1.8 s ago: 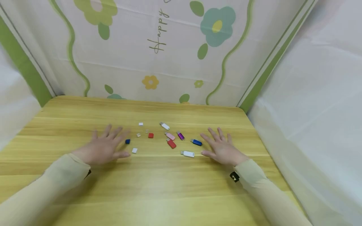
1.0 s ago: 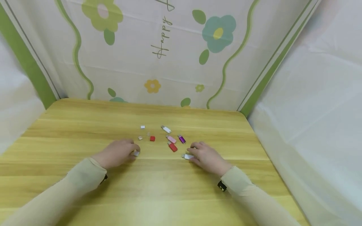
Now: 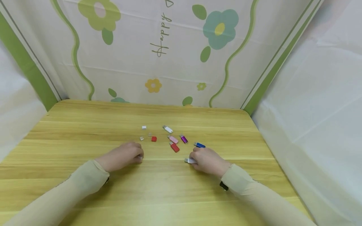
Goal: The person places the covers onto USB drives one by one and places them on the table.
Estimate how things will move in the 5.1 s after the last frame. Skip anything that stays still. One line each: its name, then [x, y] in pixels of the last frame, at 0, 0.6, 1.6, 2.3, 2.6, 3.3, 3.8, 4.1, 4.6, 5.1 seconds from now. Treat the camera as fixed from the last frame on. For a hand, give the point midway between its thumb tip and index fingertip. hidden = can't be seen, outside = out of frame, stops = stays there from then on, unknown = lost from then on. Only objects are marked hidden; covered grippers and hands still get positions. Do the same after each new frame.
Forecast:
white USB drive: [191, 161] [192, 163] [185, 166] [178, 168] [176, 169] [174, 171] [173, 173] stops
white USB cap: [139, 158] [140, 159] [150, 166] [158, 170] [159, 171] [162, 171] [162, 173] [163, 173] stops
left hand: [139, 162] [137, 163] [148, 171] [158, 173] [159, 174] [162, 176] [162, 178] [163, 178] stops
right hand: [191, 164] [192, 167] [185, 170] [179, 172] [176, 172] [174, 174] [173, 176] [173, 177] stops

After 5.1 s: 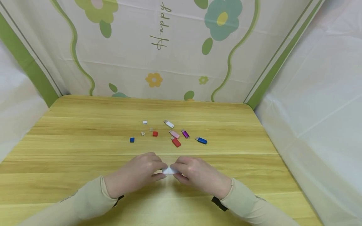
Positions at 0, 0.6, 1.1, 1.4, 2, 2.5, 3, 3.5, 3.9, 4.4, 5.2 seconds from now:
left hand: [165, 176] [165, 177] [166, 179] [166, 179] [165, 182] [166, 178] [166, 173] [165, 172] [165, 172] [160, 166] [151, 145]
right hand: [173, 175] [172, 176] [171, 177] [171, 178] [171, 181] [170, 178] [169, 173] [169, 172] [169, 172] [172, 168] [178, 153]

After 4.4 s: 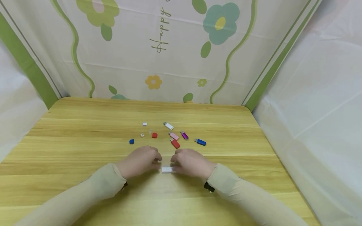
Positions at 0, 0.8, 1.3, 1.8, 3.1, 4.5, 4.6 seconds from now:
red USB drive: [175, 144] [175, 144] [175, 143] [175, 143] [177, 145] [196, 160] [196, 161]
red USB cap: [154, 136] [154, 136] [155, 135] [155, 135] [156, 135] [150, 159] [151, 160]
left hand: [160, 167] [150, 146] [153, 137] [155, 138] [155, 139] [149, 165] [150, 167]
right hand: [171, 169] [177, 154] [179, 148] [176, 146] [178, 151] [196, 164] [196, 165]

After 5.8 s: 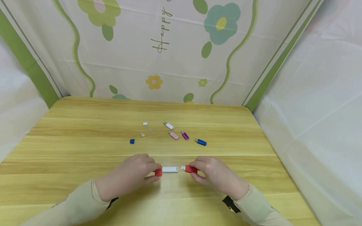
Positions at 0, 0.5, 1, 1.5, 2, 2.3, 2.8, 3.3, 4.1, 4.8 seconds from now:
red USB drive: [190, 169] [186, 172] [183, 174] [181, 175] [179, 175] [178, 175] [176, 176] [175, 177] [173, 175] [174, 169]
red USB cap: [158, 172] [160, 174] [161, 175] [162, 175] [164, 176] [164, 176] [164, 177] [165, 177] [167, 175] [166, 169]
left hand: [158, 179] [160, 180] [161, 181] [162, 181] [163, 182] [163, 181] [165, 182] [167, 182] [167, 180] [168, 175]
right hand: [189, 174] [186, 178] [182, 179] [181, 181] [179, 181] [178, 181] [176, 181] [175, 182] [174, 180] [173, 172]

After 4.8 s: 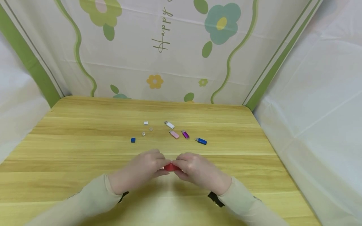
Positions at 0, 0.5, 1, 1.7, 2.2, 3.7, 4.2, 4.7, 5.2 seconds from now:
red USB drive: [174, 167] [174, 155] [174, 156] [172, 159] stops
red USB cap: [167, 167] [167, 155] [167, 157] [167, 159] stops
left hand: [168, 173] [169, 162] [170, 163] [167, 162] [167, 162] [129, 142] [129, 140] [133, 143] [134, 144]
right hand: [174, 171] [174, 161] [172, 163] [171, 162] [171, 162] [199, 148] [203, 144] [201, 141] [200, 143]

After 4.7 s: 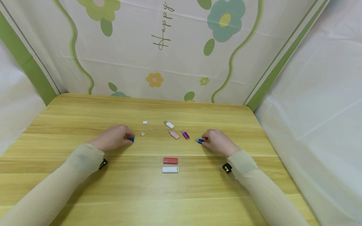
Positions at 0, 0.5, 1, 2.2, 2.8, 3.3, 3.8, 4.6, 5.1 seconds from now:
blue USB drive: [201, 141] [201, 141] [203, 143] [200, 146] [193, 150] [189, 155] [184, 159] [180, 160] [176, 161]
blue USB cap: [132, 140] [134, 141] [133, 142] [144, 143] [157, 155] [164, 159] [166, 159] [169, 161] [169, 161]
left hand: [131, 144] [133, 145] [132, 146] [144, 148] [156, 159] [164, 162] [166, 163] stops
right hand: [202, 142] [200, 144] [204, 147] [198, 149] [190, 153] [186, 158] [182, 163] [177, 163] [174, 165]

